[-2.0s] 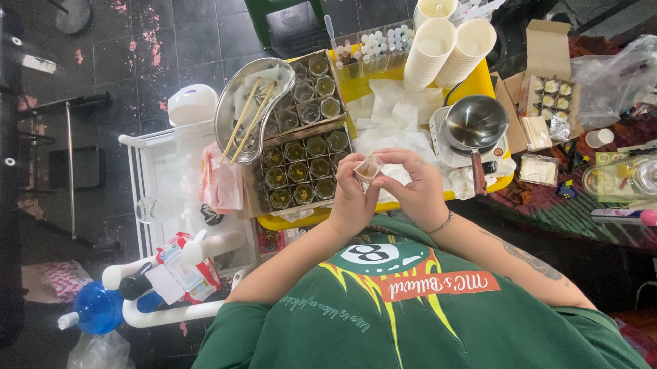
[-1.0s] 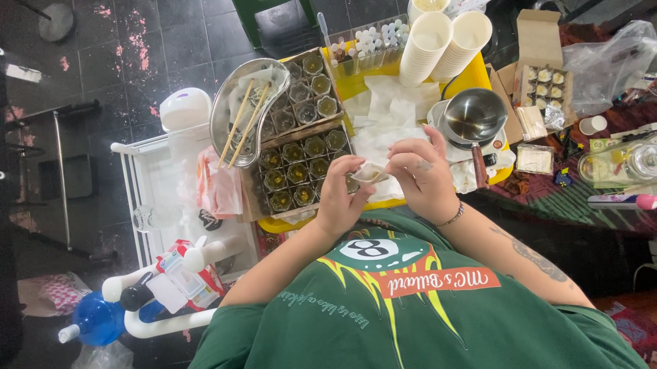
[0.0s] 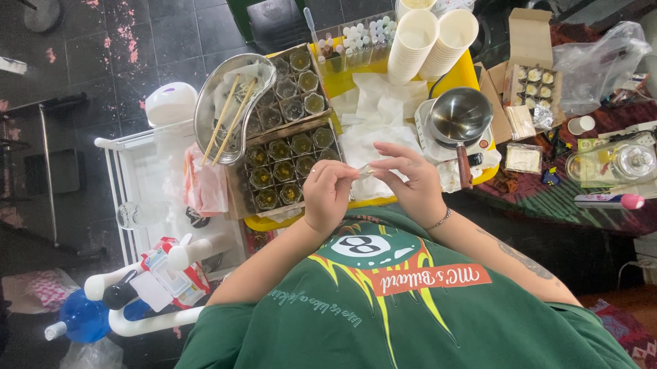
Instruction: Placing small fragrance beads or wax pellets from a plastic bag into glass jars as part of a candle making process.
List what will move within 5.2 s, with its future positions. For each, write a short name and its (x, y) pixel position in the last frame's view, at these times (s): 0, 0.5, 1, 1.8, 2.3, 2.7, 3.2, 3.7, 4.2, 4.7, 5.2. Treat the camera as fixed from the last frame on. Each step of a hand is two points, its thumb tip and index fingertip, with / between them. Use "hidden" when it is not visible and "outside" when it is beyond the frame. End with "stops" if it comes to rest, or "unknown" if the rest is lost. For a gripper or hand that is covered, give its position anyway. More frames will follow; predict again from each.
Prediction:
small clear plastic bag: (365, 172) (367, 173) (372, 176) (377, 174) (325, 52) (315, 41) (314, 37) (310, 23) (316, 33) (330, 32) (330, 32)
thin metal stirring spoon: hidden hidden hidden hidden (342, 145) (342, 145) (342, 145) (342, 145) (342, 145) (342, 145) (351, 163)
left hand: (352, 173)/(352, 172) (356, 174)/(352, 170) (366, 177)/(363, 174) (369, 179)/(372, 178) (313, 56)/(308, 58) (303, 30)/(295, 33) (305, 29)/(296, 34) (308, 29)/(302, 32) (321, 44)/(306, 37) (307, 87)/(292, 74) (274, 182)/(262, 173)
right hand: (375, 175)/(374, 161) (378, 174)/(378, 163) (380, 174)/(380, 169) (385, 180)/(385, 177) (390, 178)/(396, 139) (391, 180)/(392, 153) (388, 182)/(386, 157) (387, 184)/(385, 163) (387, 187)/(383, 166) (375, 183)/(376, 179) (361, 201)/(374, 182)

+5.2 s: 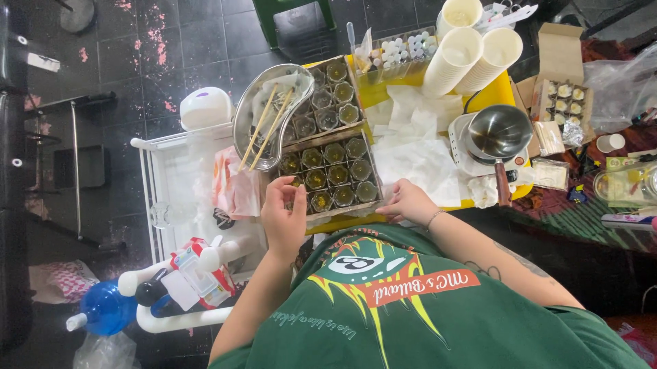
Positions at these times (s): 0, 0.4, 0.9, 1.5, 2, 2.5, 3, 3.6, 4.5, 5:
thin metal stirring spoon: (376, 174) (394, 184) (360, 183) (337, 54) (318, 44) (314, 54) (319, 48) stops
left hand: (302, 189)/(291, 180) (350, 193)/(352, 183) (359, 181)/(363, 184) (314, 194)/(327, 189) (295, 199)/(307, 193) (301, 194)/(311, 189) stops
right hand: (380, 211)/(393, 193) (406, 224)/(419, 210) (375, 248)/(369, 221) (342, 53)/(348, 49) (326, 46)/(326, 44) (321, 61)/(322, 57) (327, 50)/(327, 49) stops

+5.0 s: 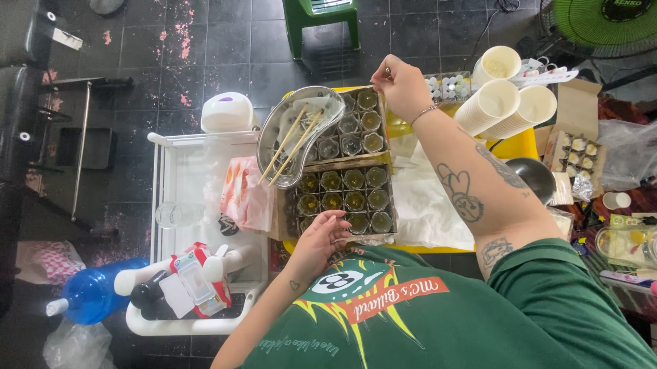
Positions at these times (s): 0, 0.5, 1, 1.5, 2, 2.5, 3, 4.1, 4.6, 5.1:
thin metal stirring spoon: (379, 82) (377, 82) (379, 82) (381, 82) (387, 90) (384, 102) (380, 102) (384, 106) (388, 104) (388, 110)
right hand: (376, 79)/(379, 78) (379, 76)/(379, 77) (381, 81)/(380, 79) (377, 79)/(381, 77) (390, 84)/(394, 81) (392, 99)/(387, 98) (386, 103)/(381, 101) (388, 109)/(385, 104) (393, 100)/(394, 100) (389, 105)/(393, 106)

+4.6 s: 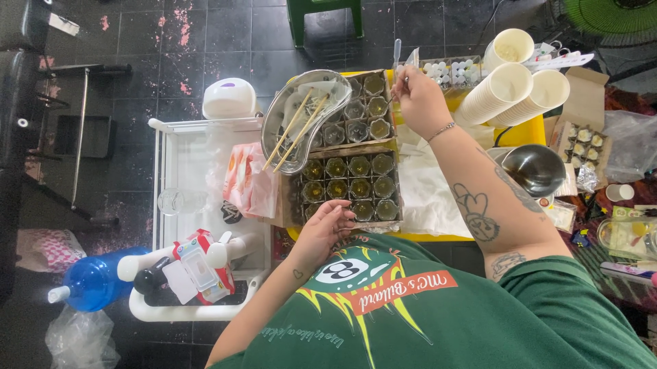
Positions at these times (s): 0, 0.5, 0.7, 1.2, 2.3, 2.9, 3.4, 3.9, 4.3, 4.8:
thin metal stirring spoon: (394, 92) (394, 98) (395, 100) (411, 113) (406, 112) (408, 113) (408, 118) (411, 111) (408, 115) (401, 112)
right hand: (399, 88)/(401, 88) (395, 94)/(400, 95) (396, 96)/(400, 99) (420, 107)/(426, 109) (414, 105)/(416, 105) (418, 105)/(421, 106) (420, 108)/(422, 109) (424, 100)/(429, 103) (417, 107)/(420, 107) (408, 105)/(412, 106)

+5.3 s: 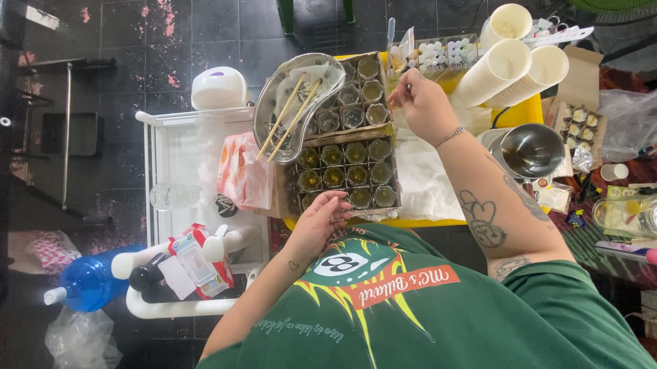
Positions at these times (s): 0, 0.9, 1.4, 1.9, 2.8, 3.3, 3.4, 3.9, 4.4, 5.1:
thin metal stirring spoon: (394, 100) (406, 107) (400, 138) (397, 143) (397, 140) (394, 141) (399, 141) (401, 142) (406, 135) (420, 162)
left hand: (333, 201)/(343, 197) (336, 198)/(347, 195) (336, 200)/(346, 197) (333, 202)/(344, 198) (336, 199)/(344, 195) (352, 202)/(360, 197) (354, 203)/(362, 198) (367, 208)/(375, 203) (369, 210)/(377, 205) (373, 209)/(381, 203)
right hand: (400, 92)/(402, 92) (420, 98)/(429, 102) (408, 131)/(410, 133) (406, 141)/(406, 139) (405, 136)/(407, 136) (401, 142)/(400, 139) (408, 140)/(406, 137) (406, 138)/(408, 138) (413, 128)/(416, 127) (428, 156)/(432, 156)

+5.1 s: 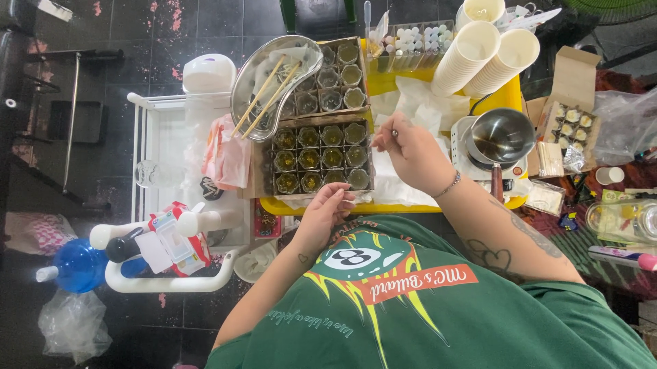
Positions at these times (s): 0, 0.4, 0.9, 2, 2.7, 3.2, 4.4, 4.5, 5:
thin metal stirring spoon: (377, 144) (369, 149) (367, 149) (366, 153) (367, 156) (374, 148) (380, 169) (374, 169) (378, 163)
left hand: (339, 192)/(347, 187) (338, 193)/(348, 187) (337, 193)/(346, 188) (352, 199)/(362, 196) (353, 204)/(362, 202) (352, 204)/(361, 201) (344, 189)/(353, 191) (342, 188)/(352, 190) (338, 185)/(348, 187)
right hand: (385, 138)/(388, 137) (377, 145)/(374, 142) (375, 147)/(374, 147) (370, 150)/(370, 149) (373, 147)/(373, 147) (381, 138)/(387, 140) (391, 172)/(389, 170) (384, 172)/(385, 173) (387, 160)/(386, 158)

